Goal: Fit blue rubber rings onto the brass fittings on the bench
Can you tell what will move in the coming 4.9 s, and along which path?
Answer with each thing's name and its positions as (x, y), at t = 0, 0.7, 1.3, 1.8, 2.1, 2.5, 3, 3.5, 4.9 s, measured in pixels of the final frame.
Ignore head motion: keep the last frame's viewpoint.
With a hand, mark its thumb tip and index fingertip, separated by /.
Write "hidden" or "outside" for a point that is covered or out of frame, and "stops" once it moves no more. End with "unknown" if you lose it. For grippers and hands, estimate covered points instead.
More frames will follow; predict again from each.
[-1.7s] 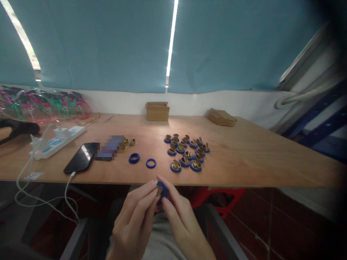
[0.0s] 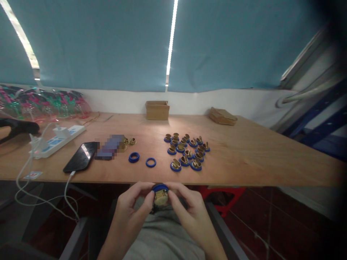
blue rubber ring: (160, 190) (159, 190) (161, 190) (159, 195) (159, 193) (159, 185) (143, 181) (141, 180) (138, 190)
brass fitting: (161, 197) (160, 197) (162, 192) (161, 193) (161, 192) (159, 190) (143, 180) (141, 180) (138, 190)
left hand: (152, 192)/(158, 188) (150, 190)/(157, 188) (156, 188)/(161, 190) (159, 196)/(161, 179) (158, 195)/(159, 177) (153, 184)/(163, 187) (150, 186)/(145, 169) (148, 185)/(140, 169) (134, 174)/(147, 188)
right hand: (168, 190)/(159, 186) (166, 192)/(158, 188) (167, 185)/(160, 185) (166, 189)/(155, 184) (166, 191)/(157, 180) (167, 189)/(160, 178) (169, 183)/(162, 176) (171, 177)/(165, 173) (151, 166)/(147, 159)

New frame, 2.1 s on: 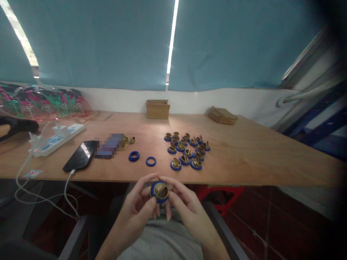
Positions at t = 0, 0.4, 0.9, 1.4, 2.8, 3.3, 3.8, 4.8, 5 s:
blue rubber ring: (159, 192) (160, 184) (143, 180) (141, 179) (138, 189) (146, 179) (149, 176) (158, 143) (158, 143)
brass fitting: (161, 191) (160, 189) (143, 179) (141, 179) (138, 189) (141, 180) (146, 176) (158, 140) (158, 140)
left hand: (159, 194)/(159, 176) (153, 183)/(164, 186) (150, 184)/(145, 168) (148, 184)/(140, 168) (134, 173)/(147, 187) (151, 183)/(148, 174) (155, 180)/(148, 163) (134, 136)/(133, 130) (127, 142)/(125, 136)
right hand: (167, 190)/(157, 179) (168, 188)/(160, 177) (169, 182)/(162, 175) (171, 177)/(166, 172) (152, 165)/(147, 158) stops

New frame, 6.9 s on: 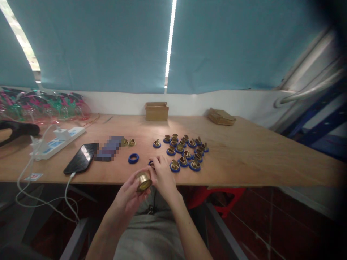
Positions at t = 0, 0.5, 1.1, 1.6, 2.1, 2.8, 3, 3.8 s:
brass fitting: (144, 181) (141, 183) (139, 183) (137, 181) stops
brass fitting with blue ring: (179, 148) (179, 148) (181, 143) (181, 140) (156, 153) stops
brass fitting with blue ring: (175, 136) (175, 136) (175, 136) (175, 136) (175, 136) (175, 136) (175, 135) (164, 135)
right hand: (150, 166)/(148, 161) (153, 166)/(147, 161) (180, 144)/(176, 141) (178, 136)/(179, 133) (155, 148)/(155, 145) (174, 140)/(174, 136) (174, 135)/(174, 132) (164, 132)/(164, 130)

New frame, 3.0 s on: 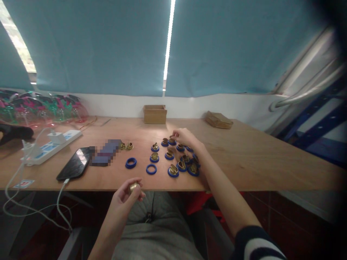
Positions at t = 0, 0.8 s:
brass fitting with blue ring: (173, 138) (162, 139)
right hand: (172, 139)/(172, 135) (162, 136)/(162, 133)

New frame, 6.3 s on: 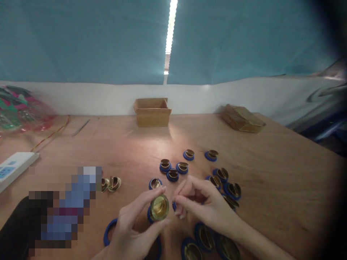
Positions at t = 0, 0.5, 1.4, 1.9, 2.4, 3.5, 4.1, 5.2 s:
brass fitting: (159, 208) (154, 197) (159, 212) (159, 212) (159, 210) (164, 226) stops
left hand: (162, 217)/(163, 192) (158, 206)/(156, 183) (167, 222)/(162, 189) (166, 224)/(165, 197) (164, 219)/(165, 193) (158, 229)/(170, 219) (159, 229)/(167, 217) (159, 230)/(165, 215)
right hand: (175, 199)/(183, 205) (175, 190)/(176, 197) (173, 199)/(177, 215) (168, 207)/(172, 218) (167, 213)/(172, 219) (173, 235)/(164, 232) (170, 232)/(164, 232) (171, 230)/(167, 234)

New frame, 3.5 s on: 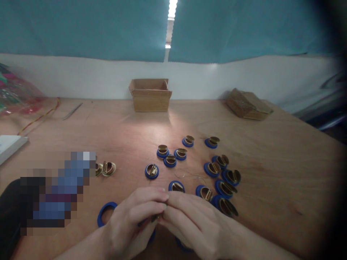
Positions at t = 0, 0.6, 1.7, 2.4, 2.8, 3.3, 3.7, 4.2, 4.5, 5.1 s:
brass fitting: (158, 212) (157, 211) (158, 210) (157, 209) (150, 194) (143, 180) (139, 171) (131, 168) (131, 168) (128, 168)
brass fitting with blue ring: (163, 151) (163, 151) (163, 151) (163, 151) (163, 151) (163, 151) (163, 151) (163, 151) (161, 151) (165, 164)
left hand: (153, 213)/(165, 206) (153, 212)/(162, 203) (154, 214)/(160, 201) (157, 216)/(160, 197) (161, 221)/(169, 212) (157, 217)/(170, 215) (145, 176)/(141, 162) (134, 170)/(130, 169) (135, 168)/(135, 157) (148, 185)/(155, 164)
right hand: (167, 221)/(159, 216) (164, 217)/(159, 217) (166, 214)/(162, 218) (164, 218)/(161, 212) (166, 212)/(172, 212) (171, 212)/(172, 205) (182, 165)/(177, 165) (169, 156)/(162, 145) (163, 146)/(161, 150) (157, 154)/(157, 162)

